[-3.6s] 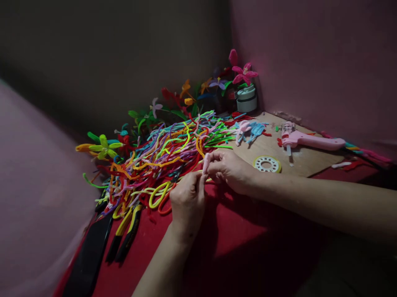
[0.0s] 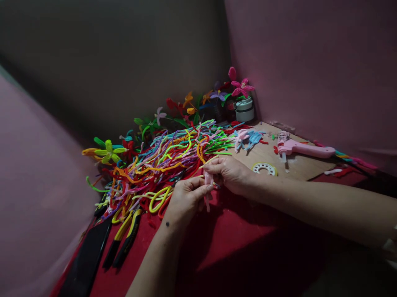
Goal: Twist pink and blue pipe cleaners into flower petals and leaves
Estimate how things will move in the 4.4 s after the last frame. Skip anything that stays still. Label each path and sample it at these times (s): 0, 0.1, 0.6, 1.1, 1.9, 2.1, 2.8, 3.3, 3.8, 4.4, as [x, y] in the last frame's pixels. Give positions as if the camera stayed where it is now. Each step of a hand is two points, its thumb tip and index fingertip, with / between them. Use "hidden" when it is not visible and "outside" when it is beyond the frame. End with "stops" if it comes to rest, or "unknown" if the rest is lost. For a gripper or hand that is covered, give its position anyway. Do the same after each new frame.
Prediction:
pink pipe cleaner petal: [208, 180] [208, 181] [201, 173] [200, 183] [198, 182] [196, 181] [196, 183] [199, 179] [199, 173] [204, 172]
left hand: [216, 185]/[214, 191] [215, 184]/[212, 192] [203, 177]/[200, 178] [196, 175]/[197, 178] [196, 175]/[198, 182] [201, 179]/[199, 187] [204, 184]/[199, 190] [198, 176]/[199, 178] [201, 174]/[201, 179] [203, 182]/[204, 185]
right hand: [201, 168]/[208, 178] [201, 167]/[209, 176] [198, 172]/[203, 182] [195, 183]/[206, 194] [195, 186]/[209, 196] [199, 190]/[210, 197] [202, 195]/[212, 199] [199, 188]/[207, 195] [199, 180]/[204, 185] [205, 182]/[214, 186]

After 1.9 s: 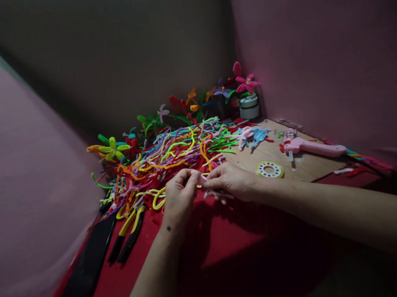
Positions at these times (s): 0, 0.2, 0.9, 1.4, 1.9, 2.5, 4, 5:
pink pipe cleaner petal: [202, 180] [200, 178] [200, 181] [203, 177] [203, 170] [208, 170] [209, 173] [210, 173]
left hand: [200, 173]/[202, 180] [206, 176]/[203, 184] [208, 181]/[203, 188] [202, 174]/[203, 175] [205, 172]/[205, 177] [207, 180]/[208, 182] [210, 175]/[209, 181] [212, 178]/[211, 185]
right hand: [199, 184]/[213, 194] [203, 188]/[214, 195] [206, 192]/[216, 197] [204, 185]/[211, 192] [203, 178]/[208, 182] [209, 179]/[218, 183] [208, 162]/[211, 171] [209, 163]/[213, 171]

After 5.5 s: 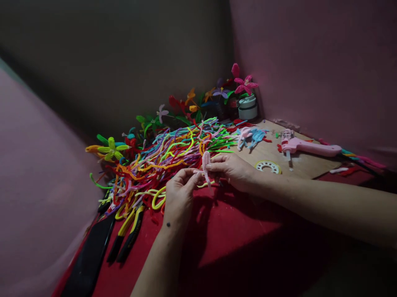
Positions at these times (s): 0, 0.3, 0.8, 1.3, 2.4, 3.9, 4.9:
pink pipe cleaner petal: [206, 166] [207, 167] [209, 165] [202, 172] [202, 171] [211, 160] [212, 157]
scissors with yellow and red handles: [159, 197] [159, 197] [159, 197] [159, 197] [159, 197] [168, 192] [163, 180]
left hand: [202, 172]/[202, 173] [201, 172]/[200, 174] [201, 174]/[201, 176] [205, 174]/[205, 173] [200, 163]/[201, 169] [165, 201]/[166, 195] [160, 193]/[155, 195]
right hand: [204, 168]/[206, 172] [203, 173]/[207, 177] [203, 174]/[208, 180] [205, 182]/[209, 188] [203, 179]/[213, 183] [207, 164]/[211, 163] [210, 162]/[214, 160]

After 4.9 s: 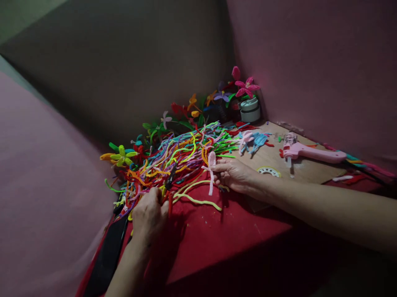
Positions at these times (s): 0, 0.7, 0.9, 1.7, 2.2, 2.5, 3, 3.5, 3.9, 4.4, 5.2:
pink pipe cleaner petal: [212, 166] [210, 172] [211, 172] [209, 177] [205, 183] [206, 183] [205, 185] [205, 184] stops
scissors with yellow and red handles: [168, 187] [198, 192] [199, 191] [190, 195] [174, 205] stops
left hand: [165, 198]/[161, 201] [192, 201]/[193, 200] [192, 199]/[193, 198] [184, 199]/[184, 199] [202, 175]/[206, 179] [205, 177]/[206, 184] [204, 177]/[205, 183] [206, 178]/[207, 186] [202, 174]/[200, 181] [201, 175]/[204, 180] [198, 172]/[205, 177]
right hand: [211, 170]/[214, 168] [213, 180]/[212, 177] [214, 179]/[212, 177] [209, 182]/[210, 182] [203, 184]/[209, 191] [206, 184]/[208, 189] [209, 185]/[209, 187] [208, 189]/[210, 191] [209, 191]/[213, 194] [207, 189]/[211, 193] [205, 187]/[208, 192]

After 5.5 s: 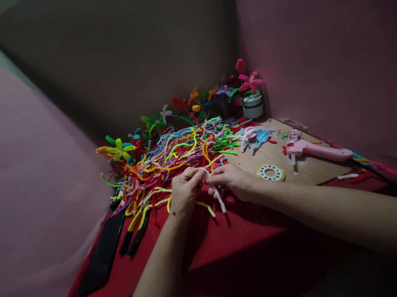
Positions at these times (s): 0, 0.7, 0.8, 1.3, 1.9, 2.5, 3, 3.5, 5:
pink pipe cleaner petal: [208, 177] [210, 166] [208, 167] [210, 172] [211, 169] [231, 128] [244, 135] [246, 137] [246, 137]
left hand: [205, 170]/[209, 175] [212, 171]/[212, 176] [212, 171]/[212, 178] [214, 178]/[211, 183] [215, 179]/[214, 185] [235, 137]/[233, 143] [246, 141]/[242, 145] [226, 135]/[226, 135] [167, 174]/[172, 171]
right hand: [207, 183]/[210, 187] [210, 170]/[214, 175] [212, 174]/[214, 177] [211, 168]/[210, 177] [211, 165]/[211, 170] [208, 183]/[227, 193] [209, 178]/[226, 187] [207, 194]/[225, 199] [203, 198]/[204, 205]

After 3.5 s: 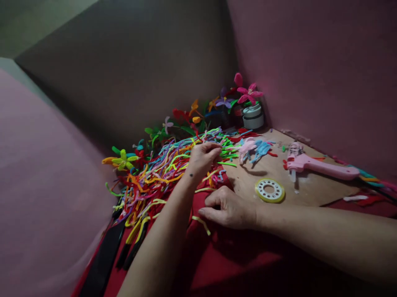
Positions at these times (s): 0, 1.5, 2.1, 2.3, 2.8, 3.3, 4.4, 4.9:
long pink pipe cleaner: hidden hidden hidden hidden [181, 175] [181, 175] [200, 169] [204, 171]
left hand: [223, 150]/[224, 149] [166, 187]/[171, 183] [178, 177]/[178, 172] [177, 176]/[178, 174] [178, 182]/[177, 190] [172, 183]/[173, 179] [188, 180]/[191, 182] [187, 180]/[189, 180]
right hand: [201, 212]/[220, 218] [201, 213]/[201, 220] [202, 214]/[200, 220] [202, 215]/[201, 220] [202, 214]/[200, 220] [203, 215]/[200, 220] [209, 166]/[208, 168] [216, 164]/[213, 164]

